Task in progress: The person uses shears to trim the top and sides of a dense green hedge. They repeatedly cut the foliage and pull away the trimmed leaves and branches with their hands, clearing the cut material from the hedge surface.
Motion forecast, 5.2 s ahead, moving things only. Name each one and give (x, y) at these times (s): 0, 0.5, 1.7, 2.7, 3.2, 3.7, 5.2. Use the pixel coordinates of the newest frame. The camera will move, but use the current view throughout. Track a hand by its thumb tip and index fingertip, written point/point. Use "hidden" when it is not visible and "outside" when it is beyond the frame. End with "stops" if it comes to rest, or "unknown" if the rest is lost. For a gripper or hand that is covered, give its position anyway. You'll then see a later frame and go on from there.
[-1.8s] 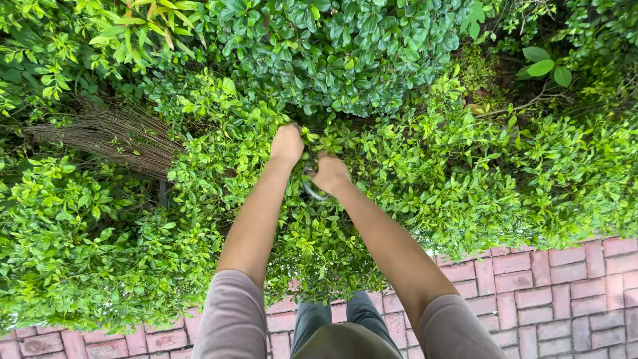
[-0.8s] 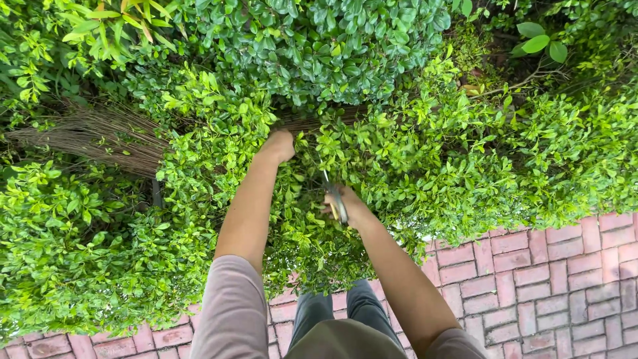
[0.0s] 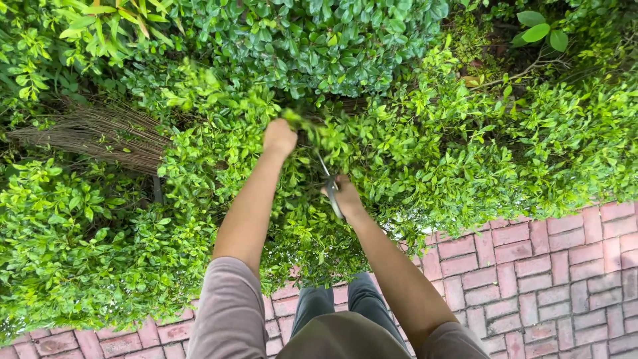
metal garden shears: (330, 185) (315, 174) (361, 186) (299, 169) (370, 188) (359, 190) (415, 246)
left hand: (290, 133)/(288, 132) (291, 133)/(284, 127) (312, 157)/(312, 149) (313, 197)/(314, 189) (312, 155)/(310, 147) (336, 165)/(333, 164) (328, 99)/(326, 101)
right hand: (321, 189)/(330, 181) (308, 184)/(323, 166) (346, 181)/(363, 169) (300, 162)/(299, 157) (360, 191)/(362, 180) (352, 192)/(359, 193) (407, 253)/(410, 245)

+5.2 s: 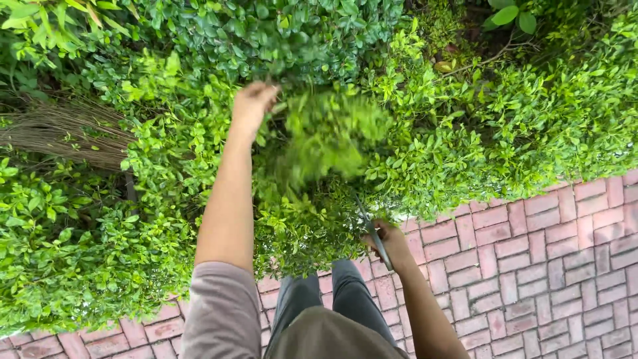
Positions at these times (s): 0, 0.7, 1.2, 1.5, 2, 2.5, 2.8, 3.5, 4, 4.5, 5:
metal garden shears: (372, 231) (353, 171) (358, 193) (332, 199) (281, 154) (290, 166) (288, 166) (325, 193) (364, 256) (370, 247) (358, 226)
left hand: (276, 89)/(275, 91) (283, 161)/(276, 158) (297, 202)/(312, 169) (241, 161)/(252, 143) (238, 157)/(247, 134) (230, 159)/(238, 146) (234, 169)/(238, 150) (247, 127)/(241, 104) (294, 175)/(292, 176) (310, 151)/(298, 139) (280, 170)/(273, 157)
right hand: (364, 238)/(368, 231) (339, 168)/(343, 161) (353, 203)/(354, 194) (333, 209)/(333, 194) (287, 157)/(287, 141) (293, 164)/(293, 159) (294, 167)/(291, 155) (325, 196)/(334, 194) (358, 265)/(363, 251) (367, 256)/(375, 239) (363, 230)/(362, 216)

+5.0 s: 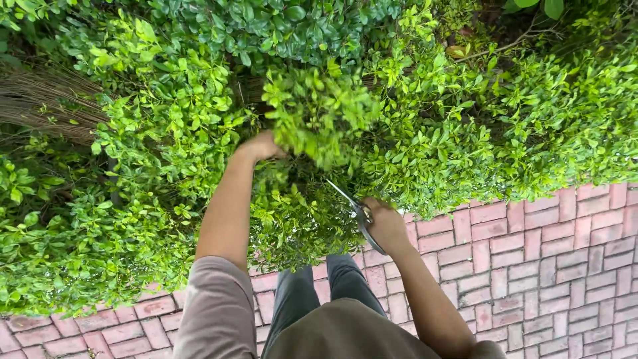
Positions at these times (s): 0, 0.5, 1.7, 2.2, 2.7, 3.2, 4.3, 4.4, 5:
metal garden shears: (359, 212) (367, 220) (320, 181) (296, 141) (332, 191) (332, 191) (313, 167) (307, 163) (380, 219)
left hand: (283, 149)/(276, 136) (264, 76)/(268, 73) (148, 96)/(150, 100) (236, 157)/(243, 166) (256, 112)/(260, 99) (237, 114)/(238, 107) (256, 189)/(264, 168) (271, 172)/(272, 164) (329, 196)/(320, 191)
right hand: (364, 216)/(363, 202) (367, 224)/(372, 210) (320, 191)/(320, 173) (287, 149)/(288, 142) (327, 201)/(329, 186) (334, 208)/(337, 179) (319, 185)/(312, 158) (318, 172)/(307, 155) (383, 232)/(388, 218)

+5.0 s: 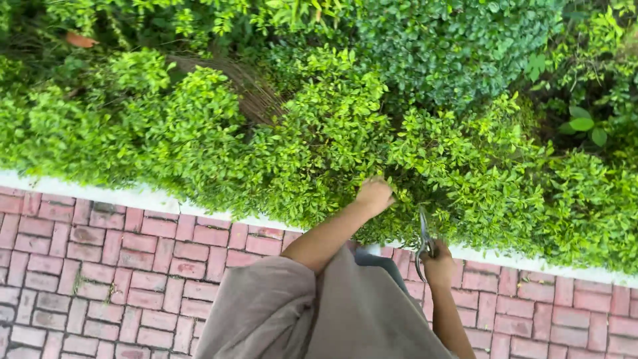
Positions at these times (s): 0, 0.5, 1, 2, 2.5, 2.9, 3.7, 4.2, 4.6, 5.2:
metal garden shears: (425, 242) (424, 241) (410, 251) (298, 201) (273, 191) (254, 123) (295, 118) (282, 73) (298, 148) (266, 166)
left hand: (392, 201)/(385, 196) (271, 245)/(273, 243) (195, 247)/(197, 243) (185, 173)/(189, 170) (232, 120)/(241, 99) (223, 129)/(225, 97) (222, 128)/(220, 95) (224, 128)/(225, 95) (220, 127)/(209, 106) (204, 131)/(205, 110)
right hand: (424, 253)/(431, 244) (421, 254)/(432, 240) (405, 264)/(414, 252) (296, 214)/(308, 199) (271, 204)/(282, 187) (249, 135)/(263, 119) (282, 119)/(288, 119) (274, 89)/(276, 81) (293, 154)/(305, 145) (264, 173)/(275, 163)

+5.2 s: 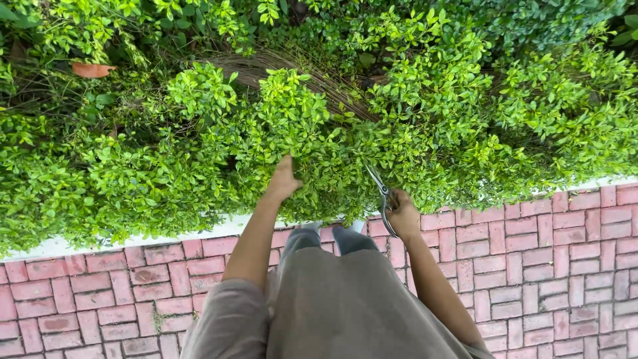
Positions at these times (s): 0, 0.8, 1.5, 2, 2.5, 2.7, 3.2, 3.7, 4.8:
metal garden shears: (385, 196) (360, 181) (349, 176) (349, 177) (348, 184) (362, 178) (394, 201) (421, 220) (392, 176)
left hand: (295, 176)/(288, 153) (324, 186)/(325, 177) (320, 182)/(322, 180) (314, 187)/(314, 189) (316, 188)/(314, 189) (315, 181)/(317, 177) (340, 190)/(336, 163) (379, 182)/(372, 142) (359, 173)/(354, 168)
right hand: (387, 204)/(394, 191) (361, 196)/(367, 174) (356, 194)/(355, 169) (359, 189)/(355, 171) (356, 195)/(355, 178) (369, 193)/(368, 178) (397, 210)/(400, 199) (414, 227)/(423, 219) (387, 193)/(398, 165)

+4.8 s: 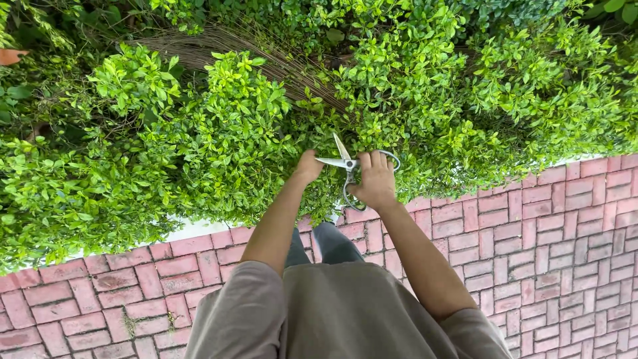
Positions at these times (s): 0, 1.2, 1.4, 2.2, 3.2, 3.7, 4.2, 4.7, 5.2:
metal garden shears: (355, 168) (357, 155) (383, 163) (351, 185) (345, 172) (334, 181) (294, 138) (302, 126) (297, 123)
left hand: (324, 162)/(319, 156) (325, 161)/(323, 153) (330, 158)/(316, 119) (320, 170)/(330, 154) (317, 164)/(323, 156) (218, 188)/(210, 175) (265, 147)/(249, 120) (256, 128)/(243, 111) (274, 100)/(274, 100)
right hand: (350, 186)/(361, 155) (367, 169)/(366, 154) (388, 178)/(390, 160) (354, 201)/(359, 183) (346, 183)/(354, 170) (338, 193)/(341, 176) (291, 142)/(295, 142) (305, 135)/(306, 120) (306, 134)/(306, 114)

